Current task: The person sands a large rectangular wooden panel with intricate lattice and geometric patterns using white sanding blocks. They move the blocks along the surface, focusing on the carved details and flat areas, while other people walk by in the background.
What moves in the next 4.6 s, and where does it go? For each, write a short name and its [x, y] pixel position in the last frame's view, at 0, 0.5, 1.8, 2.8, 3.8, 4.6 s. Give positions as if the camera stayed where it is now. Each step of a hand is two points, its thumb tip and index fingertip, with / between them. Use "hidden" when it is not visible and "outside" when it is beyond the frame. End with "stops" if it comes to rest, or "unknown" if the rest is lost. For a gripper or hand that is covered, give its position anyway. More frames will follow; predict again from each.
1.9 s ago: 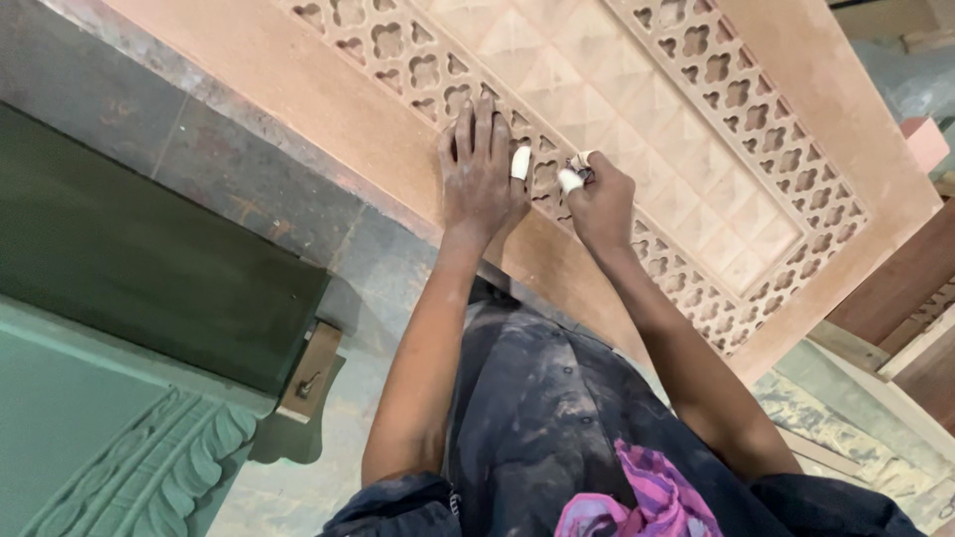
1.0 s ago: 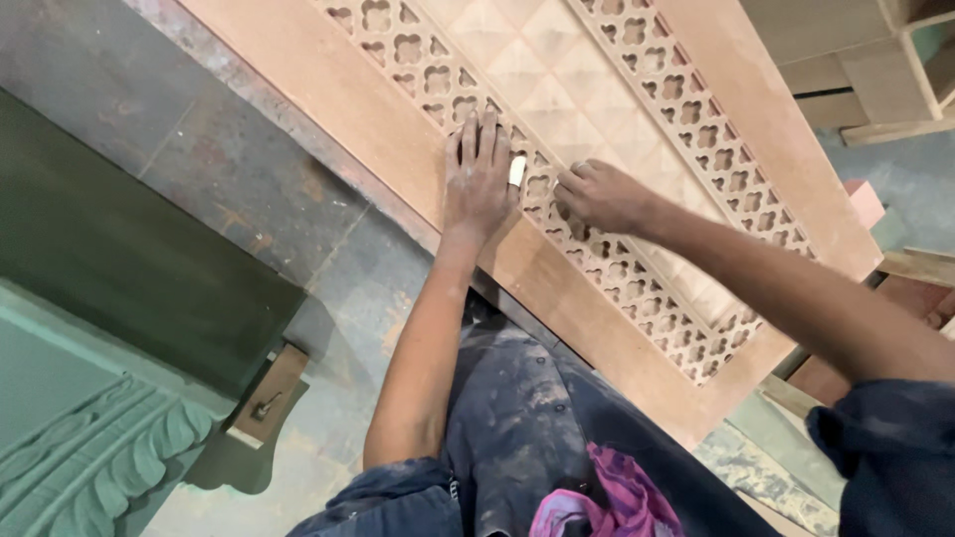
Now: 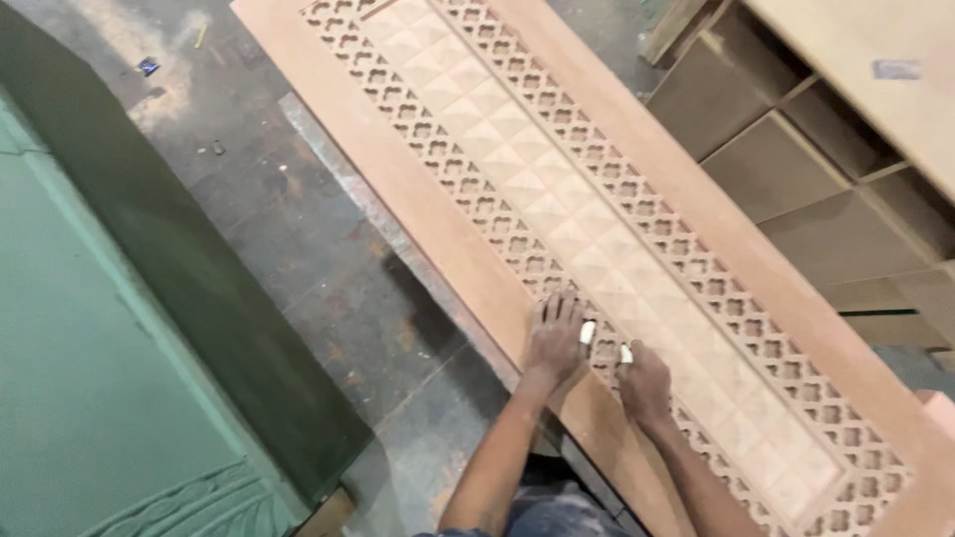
small dark folded piece of sandpaper: [636, 369] [644, 366] outside outside outside outside
left hand: [582, 333]/[577, 302] [585, 342]/[581, 311] outside outside outside outside
right hand: [628, 342]/[632, 343] [634, 368]/[629, 369] outside outside/[790, 536] outside/[799, 529] [827, 516]/[790, 499]

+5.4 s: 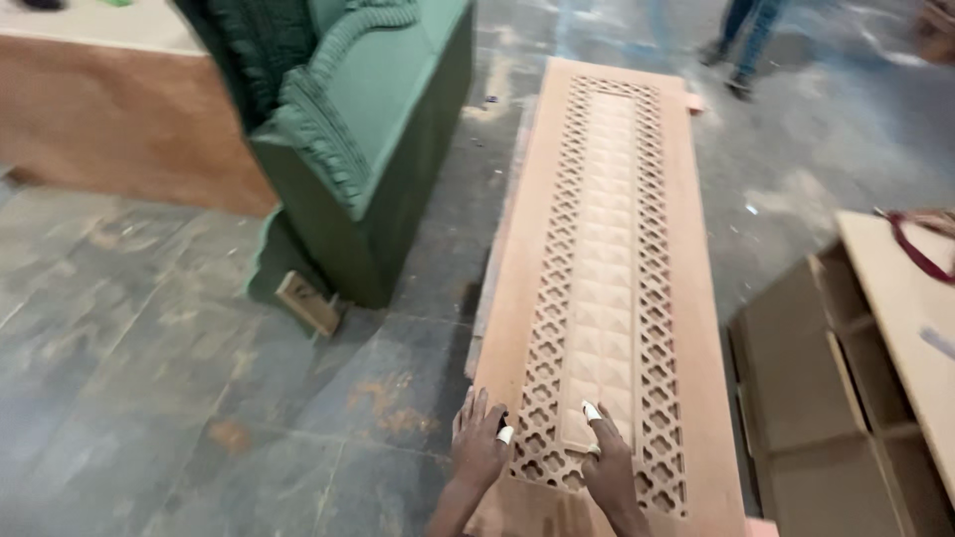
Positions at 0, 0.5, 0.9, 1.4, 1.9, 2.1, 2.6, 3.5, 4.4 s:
small dark folded piece of sandpaper: [503, 421] [553, 438] [588, 451] [606, 458] [642, 451] [638, 448] [601, 448] [587, 422] [592, 426]
left hand: [507, 430]/[503, 408] [554, 448]/[553, 426] [592, 463]/[587, 438] [620, 460]/[614, 450] [627, 449]/[630, 446] [617, 457]/[621, 450] [592, 452]/[597, 444] [567, 434]/[569, 431] [583, 430]/[587, 429]
right hand: [601, 451]/[592, 408] [613, 477]/[623, 444] [655, 469]/[656, 437] [669, 466]/[664, 443] [656, 457]/[648, 444] [651, 454]/[641, 445] [609, 463]/[599, 454] [595, 422]/[581, 415] [599, 435]/[590, 424]

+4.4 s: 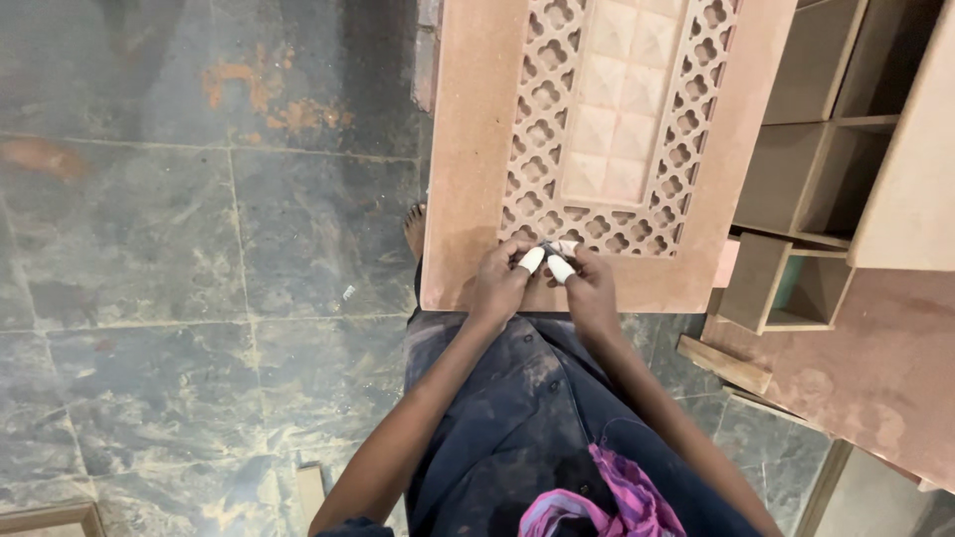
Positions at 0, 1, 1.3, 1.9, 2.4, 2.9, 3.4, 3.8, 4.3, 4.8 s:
small dark folded piece of sandpaper: [549, 249] [545, 210] [541, 218] [528, 210] [529, 220] [558, 213] [586, 204] [567, 194] [564, 177] [497, 164]
left hand: [536, 254]/[542, 250] [503, 238]/[498, 223] [507, 235]/[501, 222] [504, 228]/[499, 215] [505, 219]/[498, 206] [508, 219]/[500, 204] [545, 213]/[541, 197] [539, 190]/[533, 176] [524, 178]/[516, 161] [479, 201]/[464, 194]
right hand: [557, 264]/[547, 248] [558, 218]/[556, 210] [553, 227]/[545, 207] [535, 233]/[529, 227] [545, 240]/[538, 221] [561, 222]/[554, 216] [590, 212]/[595, 195] [586, 215]/[569, 199] [587, 201]/[584, 184] [526, 158]/[508, 161]

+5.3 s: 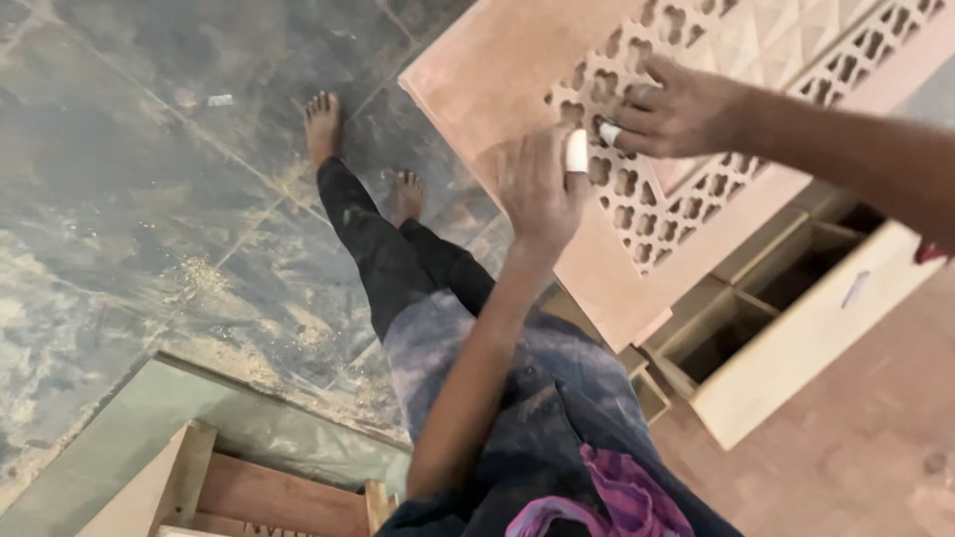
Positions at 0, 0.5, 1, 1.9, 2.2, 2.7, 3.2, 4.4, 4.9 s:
small dark folded piece of sandpaper: [603, 128] [678, 202] [627, 232] [629, 236] [633, 251] [642, 255] [639, 245] [664, 221] [680, 202]
left hand: [578, 148]/[571, 125] [601, 175]/[593, 146] [586, 184]/[574, 156] [617, 222]/[616, 174] [616, 233]/[613, 191] [605, 258]/[612, 212] [611, 248]/[605, 195] [622, 200]/[647, 146] [633, 165]/[661, 121]
right hand: [630, 139]/[617, 122] [683, 213]/[666, 204] [638, 254]/[632, 244] [637, 259]/[634, 241] [629, 250]/[634, 255] [629, 284]/[635, 271] [648, 275]/[641, 257] [681, 241]/[668, 223] [679, 212]/[685, 195]

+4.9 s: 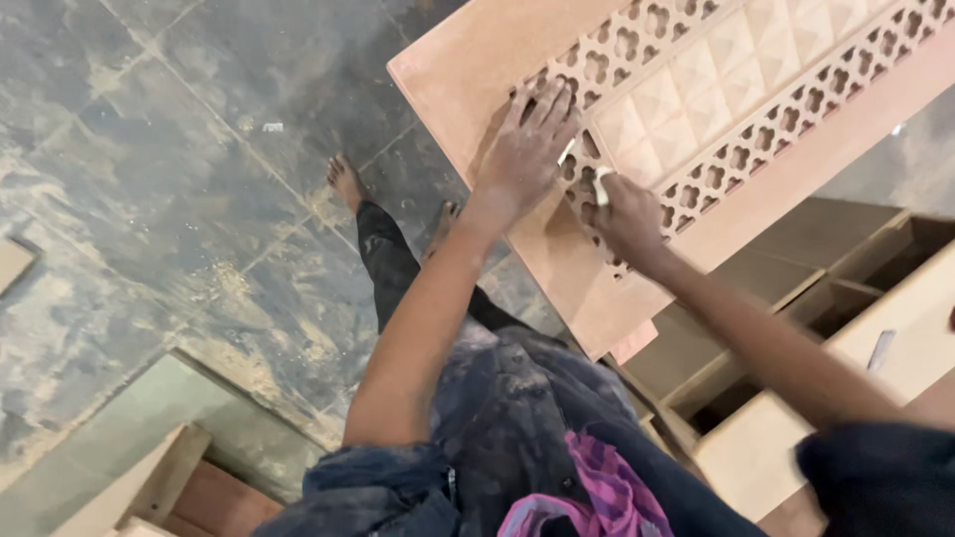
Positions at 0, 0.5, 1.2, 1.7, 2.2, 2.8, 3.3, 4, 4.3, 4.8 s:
small dark folded piece of sandpaper: [598, 176] [599, 248] [561, 345] [546, 362] [551, 366] [526, 361] [529, 361] [591, 364] [548, 398] [454, 345]
left hand: [555, 145]/[573, 106] [546, 210]/[561, 171] [507, 366]/[513, 333] [501, 370]/[505, 337] [499, 365]/[508, 332] [503, 374]/[510, 331] [501, 369]/[509, 339] [503, 373]/[519, 342] [502, 380]/[522, 354] [441, 366]/[452, 345]
right hand: [599, 185]/[601, 170] [623, 257]/[599, 253] [553, 358]/[551, 351] [538, 362]/[545, 355] [558, 392]/[559, 376] [516, 366]/[517, 363] [522, 372]/[526, 365] [594, 383]/[589, 371] [567, 411]/[551, 408] [542, 417]/[515, 400]

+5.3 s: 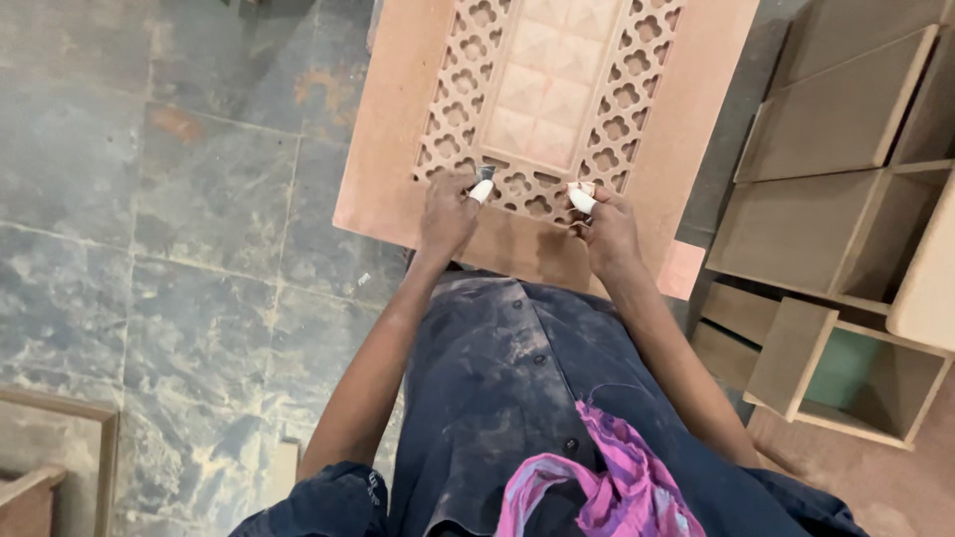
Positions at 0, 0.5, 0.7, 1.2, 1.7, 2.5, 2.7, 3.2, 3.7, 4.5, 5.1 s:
small dark folded piece of sandpaper: [485, 173] [492, 196] [498, 194] hidden hidden [488, 233] [489, 207] [501, 208] [503, 214] [487, 207] [477, 190]
left hand: [480, 193]/[480, 181] [504, 216]/[497, 201] [496, 213]/[499, 202] [514, 225]/[508, 205] [513, 234]/[515, 227] [504, 237]/[504, 236] [488, 225]/[490, 221] [501, 215]/[501, 211] [493, 229]/[497, 216] [487, 218]/[484, 206] [452, 207]/[469, 202]
right hand: [584, 199]/[568, 190] [582, 201]/[571, 200] [580, 198]/[578, 199] [586, 215]/[593, 211] [552, 233]/[557, 219] [538, 239]/[549, 221] [534, 226]/[544, 209] [525, 220]/[537, 200] [524, 221]/[540, 200] [528, 220]/[545, 201] [537, 216]/[543, 205]

